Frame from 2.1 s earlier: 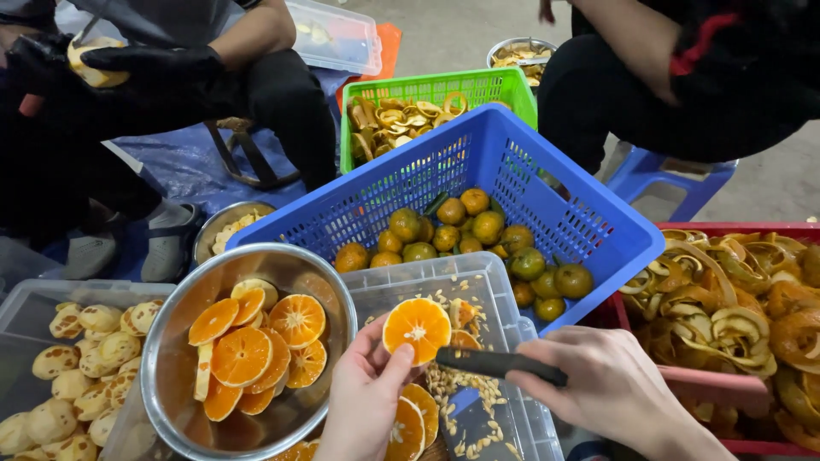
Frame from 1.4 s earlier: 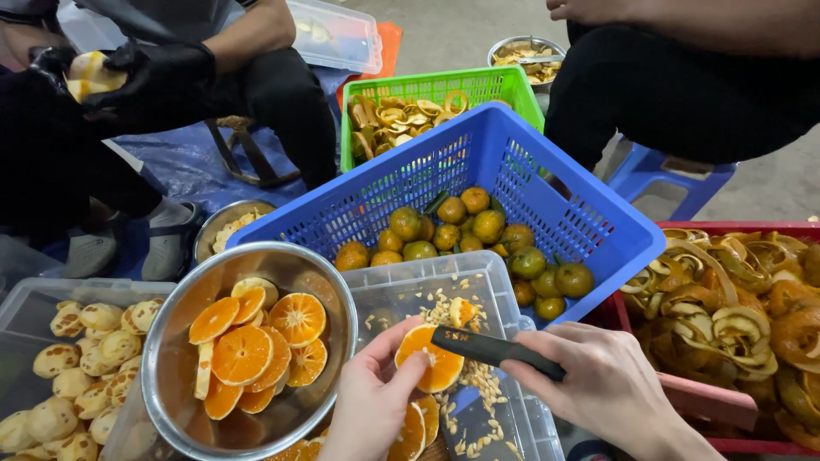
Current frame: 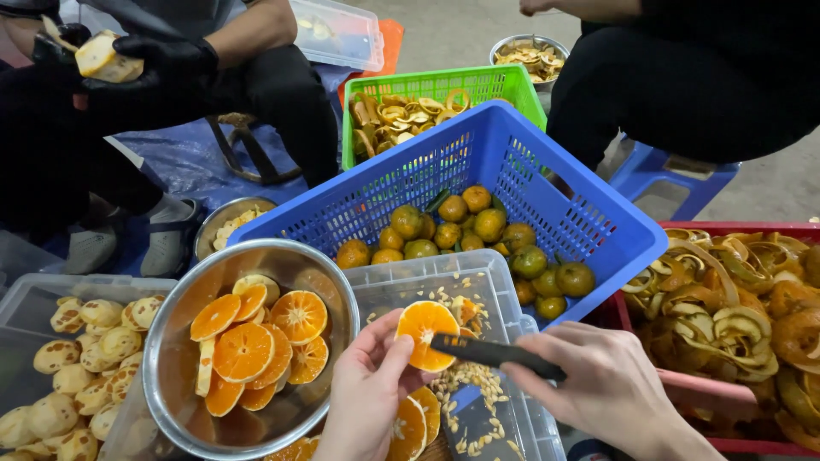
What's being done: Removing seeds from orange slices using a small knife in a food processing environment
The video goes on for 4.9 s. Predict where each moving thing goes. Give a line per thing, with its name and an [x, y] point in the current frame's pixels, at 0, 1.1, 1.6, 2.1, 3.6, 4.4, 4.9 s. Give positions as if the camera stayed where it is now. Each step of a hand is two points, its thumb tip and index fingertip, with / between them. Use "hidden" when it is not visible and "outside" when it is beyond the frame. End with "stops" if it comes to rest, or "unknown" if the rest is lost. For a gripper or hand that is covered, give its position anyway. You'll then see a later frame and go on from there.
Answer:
knife with dark blade and pink handle: [497, 356] [492, 348] [497, 336] [510, 334] [500, 333] [503, 337] [497, 343]
orange slice: [427, 336] [425, 338] [422, 333] [332, 315] [219, 301] stops
orange slice: [406, 429] [406, 429] [406, 429] [406, 429] [421, 426] [423, 347] [427, 352]
left hand: [407, 336]/[406, 314] [410, 335]/[409, 321] [414, 336]/[403, 325] [320, 314]/[317, 293] [424, 418]/[421, 405] [424, 345]/[415, 326] [429, 348]/[419, 333]
right hand: [510, 366]/[517, 361] [505, 360]/[518, 356] [513, 351]/[523, 339] [522, 352]/[526, 328] [509, 352]/[507, 339] [510, 352]/[507, 329] [505, 353]/[510, 337]

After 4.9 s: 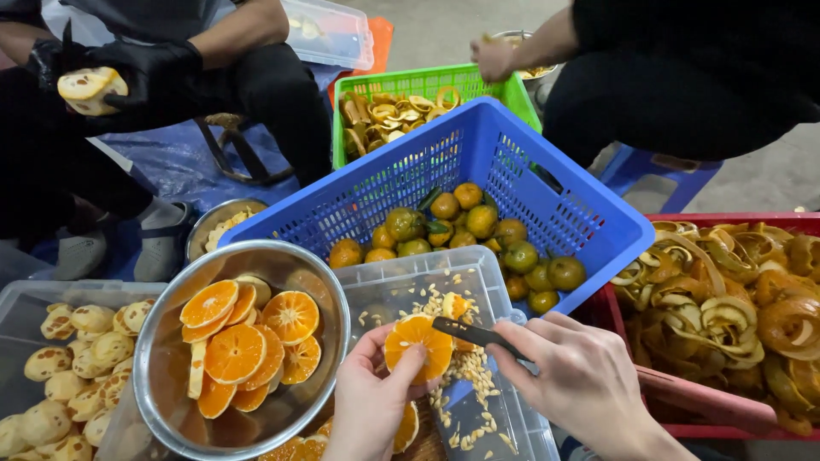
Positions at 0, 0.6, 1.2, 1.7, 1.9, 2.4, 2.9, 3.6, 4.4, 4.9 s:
knife with dark blade and pink handle: [487, 338] [489, 337] [483, 356] [484, 342] [486, 344] [480, 349] [470, 353] [484, 342] stops
left hand: [420, 345]/[410, 330] [413, 343]/[406, 329] [413, 339]/[412, 325] [422, 344]/[414, 329] [423, 344]/[415, 329] [415, 337]/[413, 319] [411, 335]/[417, 319] [425, 349]/[420, 313] [426, 352]/[419, 319] [408, 367]/[417, 315]
right hand: [495, 347]/[500, 332] [497, 346]/[500, 339] [492, 359]/[492, 347] [493, 353]/[494, 335] [492, 356]/[491, 342] [482, 353]/[487, 343] [483, 358]/[488, 352] [493, 348]/[492, 340] stops

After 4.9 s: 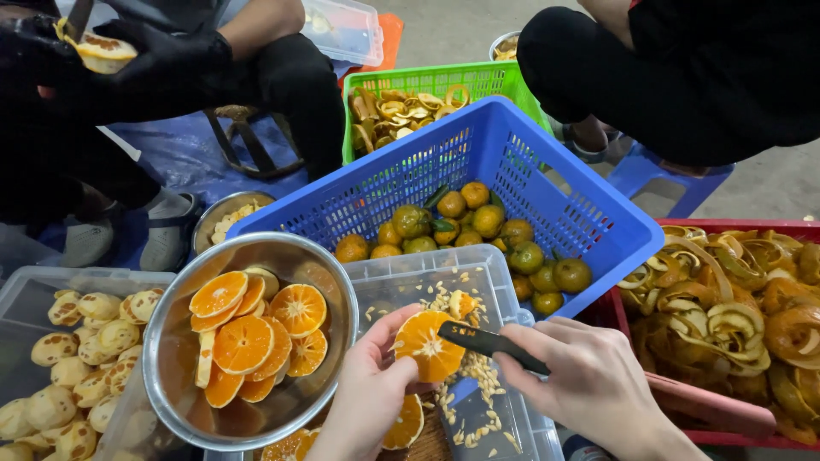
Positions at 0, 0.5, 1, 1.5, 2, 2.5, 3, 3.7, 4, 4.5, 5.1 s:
knife with dark blade and pink handle: [495, 346] [491, 345] [496, 341] [487, 362] [494, 342] [492, 346] [481, 351] [477, 379] [499, 343] [500, 340] [502, 335]
orange slice: [429, 346] [433, 351] [434, 351] [433, 343] [432, 345] [434, 352] [429, 365] [438, 344] [439, 348] [442, 355] [437, 355]
left hand: [415, 364]/[424, 312] [434, 350]/[428, 312] [428, 349]/[423, 306] [421, 352]/[420, 308] [429, 344]/[430, 322] [430, 345]/[443, 335] [430, 355]/[443, 344] [422, 354]/[439, 326] [430, 352]/[435, 334] stops
right hand: [504, 353]/[505, 345] [502, 352]/[504, 343] [505, 348]/[506, 338] [496, 367]/[493, 357] [504, 352]/[503, 343] [499, 355]/[502, 340] [494, 357]/[497, 346] [490, 381]/[493, 373] [510, 354]/[505, 347] [509, 347]/[507, 337] [508, 350]/[503, 332]

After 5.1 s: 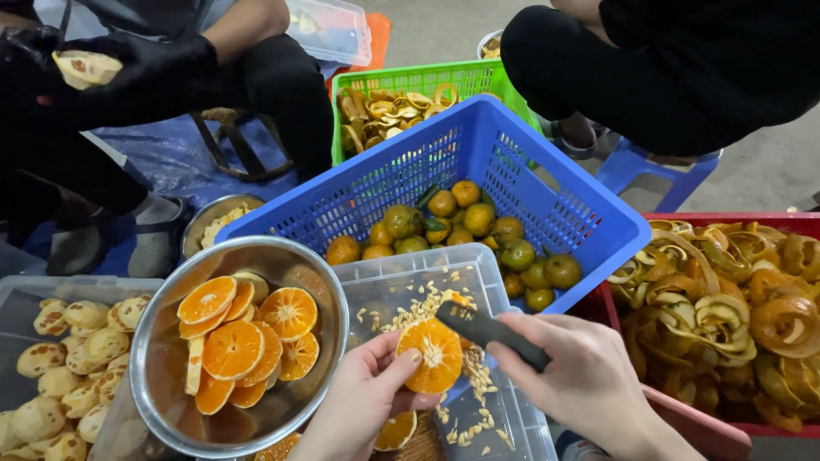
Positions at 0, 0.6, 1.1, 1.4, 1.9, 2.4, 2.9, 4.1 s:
knife with dark blade and pink handle: [493, 334] [484, 358] [483, 356] [486, 353] [484, 356] [484, 349] [479, 387] [484, 349]
left hand: [418, 352]/[431, 339] [414, 348]/[434, 340] [414, 344]/[430, 341] [418, 349]/[426, 337] [417, 349]/[435, 340] [413, 346]/[435, 340] [418, 350]/[416, 321] [409, 348]/[419, 324]
right hand: [499, 349]/[494, 331] [494, 361]/[487, 352] [491, 365]/[485, 351] [496, 362]/[498, 354] [487, 369]/[479, 362] [493, 360]/[486, 353] [491, 389]/[486, 382] [491, 359]/[483, 354]

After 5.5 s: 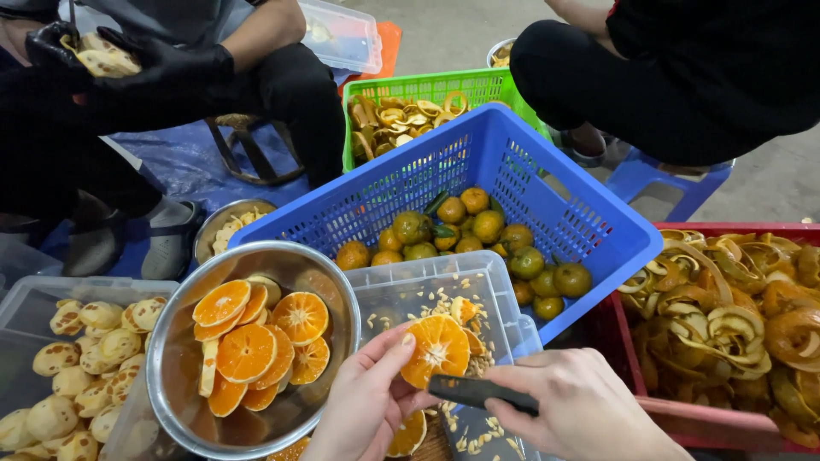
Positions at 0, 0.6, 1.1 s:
orange slice: [433, 351] [427, 342] [453, 338]
left hand: [413, 339]/[417, 330] [406, 336]/[410, 322] [422, 391]/[457, 380]
right hand: [495, 397]/[485, 387] [503, 406]/[504, 401] [475, 376]/[463, 366]

